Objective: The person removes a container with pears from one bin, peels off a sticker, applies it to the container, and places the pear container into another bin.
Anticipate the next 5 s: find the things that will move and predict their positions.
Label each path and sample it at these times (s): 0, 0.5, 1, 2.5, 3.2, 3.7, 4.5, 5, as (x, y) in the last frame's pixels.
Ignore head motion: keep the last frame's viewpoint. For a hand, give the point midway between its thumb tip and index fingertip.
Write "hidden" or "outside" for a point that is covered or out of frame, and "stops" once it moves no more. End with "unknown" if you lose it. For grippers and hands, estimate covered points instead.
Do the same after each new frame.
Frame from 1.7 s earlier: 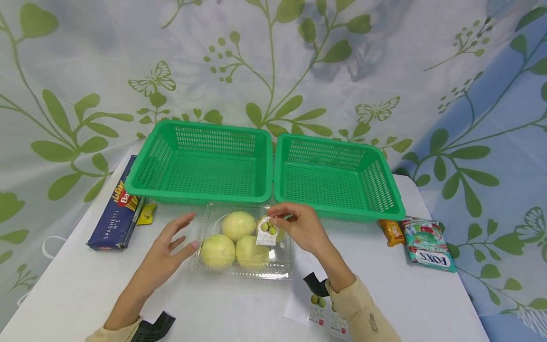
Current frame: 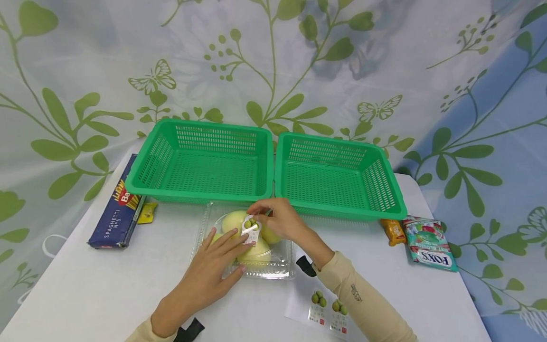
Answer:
left hand: (252, 259) (252, 259) (252, 259) (249, 228) (248, 236) (235, 237) (210, 227) (207, 228)
right hand: (254, 218) (253, 218) (255, 223) (256, 233) (257, 241) (271, 242) (293, 227) (294, 231)

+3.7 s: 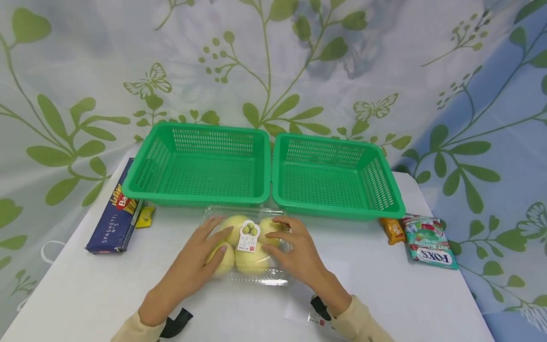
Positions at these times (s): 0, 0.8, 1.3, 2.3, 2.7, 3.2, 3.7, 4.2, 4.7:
clear plastic container of pears: (243, 246) (243, 245) (244, 246) (245, 246) (246, 247) (249, 248) (249, 247) (250, 248) (254, 247)
white sticker with pear picture: (248, 237) (248, 236) (248, 236) (250, 237) (251, 238) (255, 238) (256, 237) (257, 238) (261, 237)
left hand: (232, 239) (207, 229) stops
right hand: (269, 243) (291, 228) (292, 232) (295, 235) (298, 236) (303, 237) (304, 238) (307, 238) (311, 237)

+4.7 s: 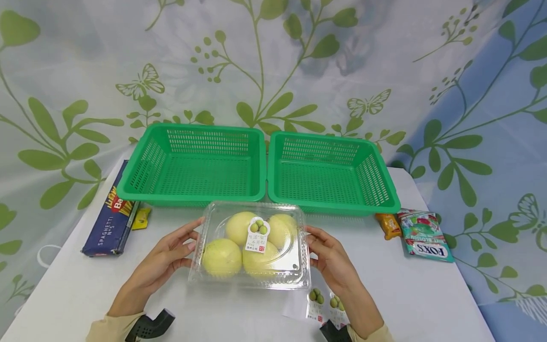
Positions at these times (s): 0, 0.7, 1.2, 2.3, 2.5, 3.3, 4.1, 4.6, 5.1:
clear plastic container of pears: (250, 245) (252, 244) (253, 243) (266, 227) (270, 226) (275, 223) (279, 220) (282, 216) (287, 204)
white sticker with pear picture: (257, 236) (259, 234) (260, 232) (273, 216) (277, 214) (281, 212) (285, 208) (288, 204) (293, 193)
left hand: (202, 232) (204, 232) (204, 230) (214, 214) (218, 212) (223, 210) (227, 207) (230, 204) (235, 197)
right hand: (307, 234) (311, 232) (312, 230) (326, 216) (330, 214) (335, 210) (340, 206) (343, 201) (344, 191)

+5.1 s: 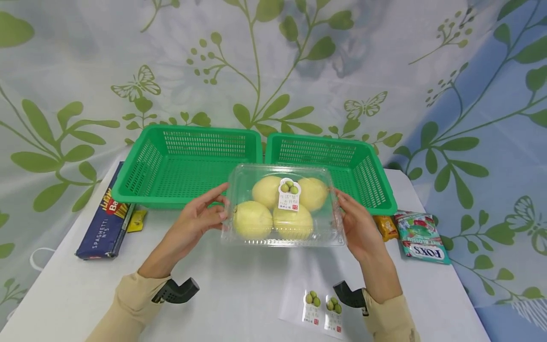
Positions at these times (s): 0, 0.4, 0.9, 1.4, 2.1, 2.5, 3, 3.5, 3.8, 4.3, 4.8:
clear plastic container of pears: (283, 206) (285, 203) (289, 196) (292, 190) (300, 182) (303, 176) (311, 172) (313, 168) (318, 169) (318, 174) (317, 178)
white sticker with pear picture: (289, 195) (291, 192) (295, 185) (298, 180) (305, 172) (308, 166) (315, 162) (319, 158) (324, 160) (325, 166) (322, 172)
left hand: (230, 199) (233, 197) (238, 190) (243, 185) (254, 177) (258, 167) (267, 163) (275, 158) (283, 161) (292, 167) (298, 174)
right hand: (340, 193) (341, 191) (345, 185) (347, 180) (353, 172) (355, 166) (360, 162) (360, 157) (359, 160) (355, 168) (355, 173)

